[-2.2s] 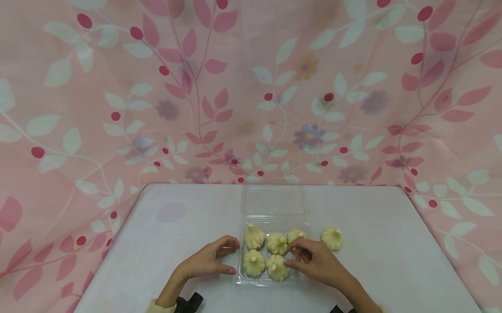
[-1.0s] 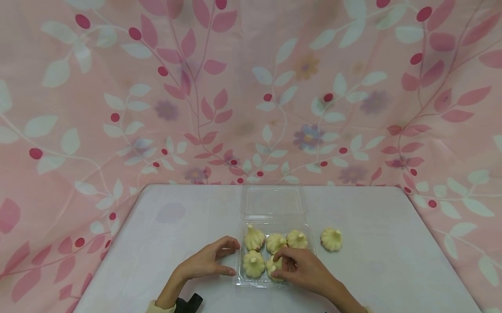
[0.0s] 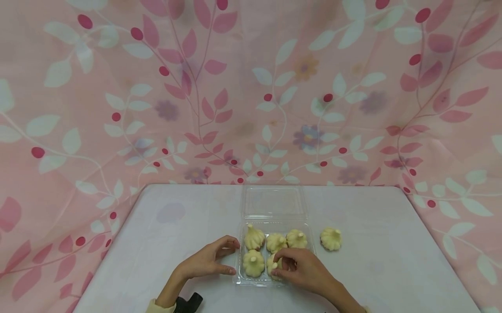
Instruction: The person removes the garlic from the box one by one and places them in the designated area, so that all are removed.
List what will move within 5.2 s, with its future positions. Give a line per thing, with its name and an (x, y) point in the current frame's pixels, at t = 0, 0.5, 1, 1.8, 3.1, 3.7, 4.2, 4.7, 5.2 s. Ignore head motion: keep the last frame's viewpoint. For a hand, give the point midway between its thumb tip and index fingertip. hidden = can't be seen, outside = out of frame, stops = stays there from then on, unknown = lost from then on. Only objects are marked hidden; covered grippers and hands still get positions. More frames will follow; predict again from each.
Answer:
white garlic bulb: (275, 268) (279, 263) (286, 259) (308, 243) (347, 226) (352, 228) (353, 231) (352, 235) (353, 238)
right hand: (272, 272) (277, 263) (286, 256) (311, 239) (353, 221) (357, 222) (356, 225) (356, 228) (355, 230)

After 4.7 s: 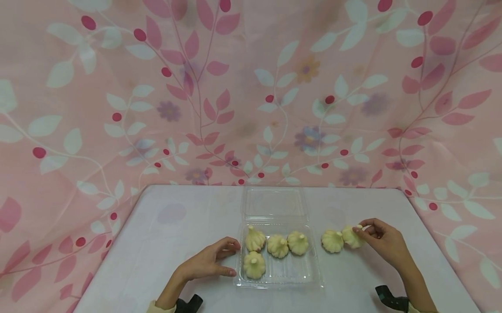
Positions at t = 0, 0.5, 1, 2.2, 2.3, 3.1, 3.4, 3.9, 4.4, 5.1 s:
right hand: (358, 230) (356, 232) (353, 234) (347, 229) (345, 229) (327, 233) (318, 237) (303, 244) (292, 249) (277, 255)

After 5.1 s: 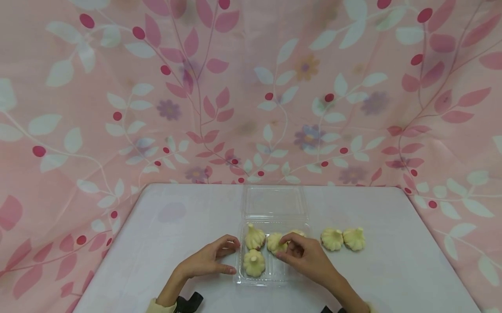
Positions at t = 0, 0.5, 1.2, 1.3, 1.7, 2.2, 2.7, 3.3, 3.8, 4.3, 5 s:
white garlic bulb: (254, 263) (254, 263) (254, 263) (254, 263) (254, 263) (253, 263) (254, 265) (258, 263) (267, 258) (276, 253) (290, 247)
right hand: (277, 253) (266, 258) (257, 261) (256, 261) (253, 262) (252, 264) (252, 263) (257, 259) (266, 254) (276, 248) (292, 241)

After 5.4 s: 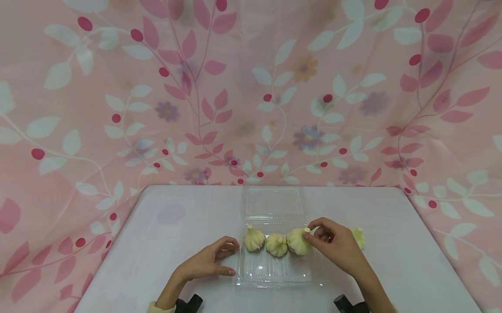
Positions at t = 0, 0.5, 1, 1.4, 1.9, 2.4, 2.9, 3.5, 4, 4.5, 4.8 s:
white garlic bulb: (299, 242) (319, 234) (332, 231) (345, 224) (360, 222) (370, 222) (376, 226) (379, 233) (379, 238) (378, 242) (376, 243)
right hand: (304, 235) (324, 229) (339, 224) (355, 219) (370, 215) (381, 215) (387, 220) (388, 228) (388, 231) (384, 234) (382, 235)

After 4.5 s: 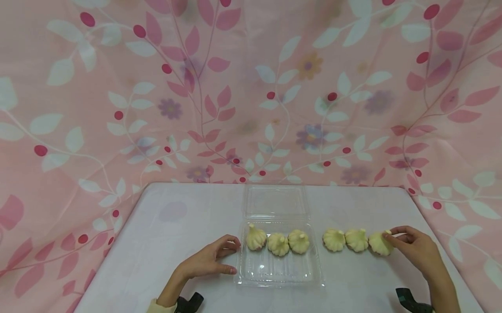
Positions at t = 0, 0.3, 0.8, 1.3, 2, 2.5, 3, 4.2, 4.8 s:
right hand: (388, 235) (385, 235) (382, 235) (381, 232) (369, 228) (357, 227) (344, 227) (315, 233) (306, 237)

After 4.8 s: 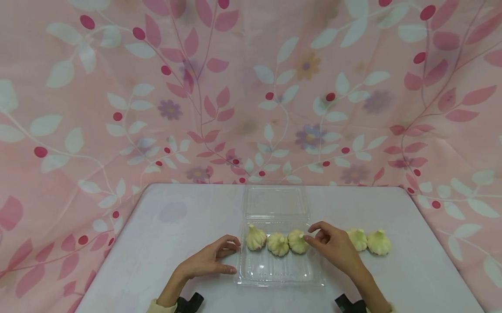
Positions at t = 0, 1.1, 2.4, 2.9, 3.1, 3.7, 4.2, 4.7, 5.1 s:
white garlic bulb: (298, 242) (298, 242) (299, 247) (299, 246) (300, 244) (307, 240) (315, 240) (325, 241) (331, 244)
right hand: (306, 237) (301, 240) (301, 241) (303, 240) (305, 238) (314, 233) (323, 232) (333, 233) (340, 238)

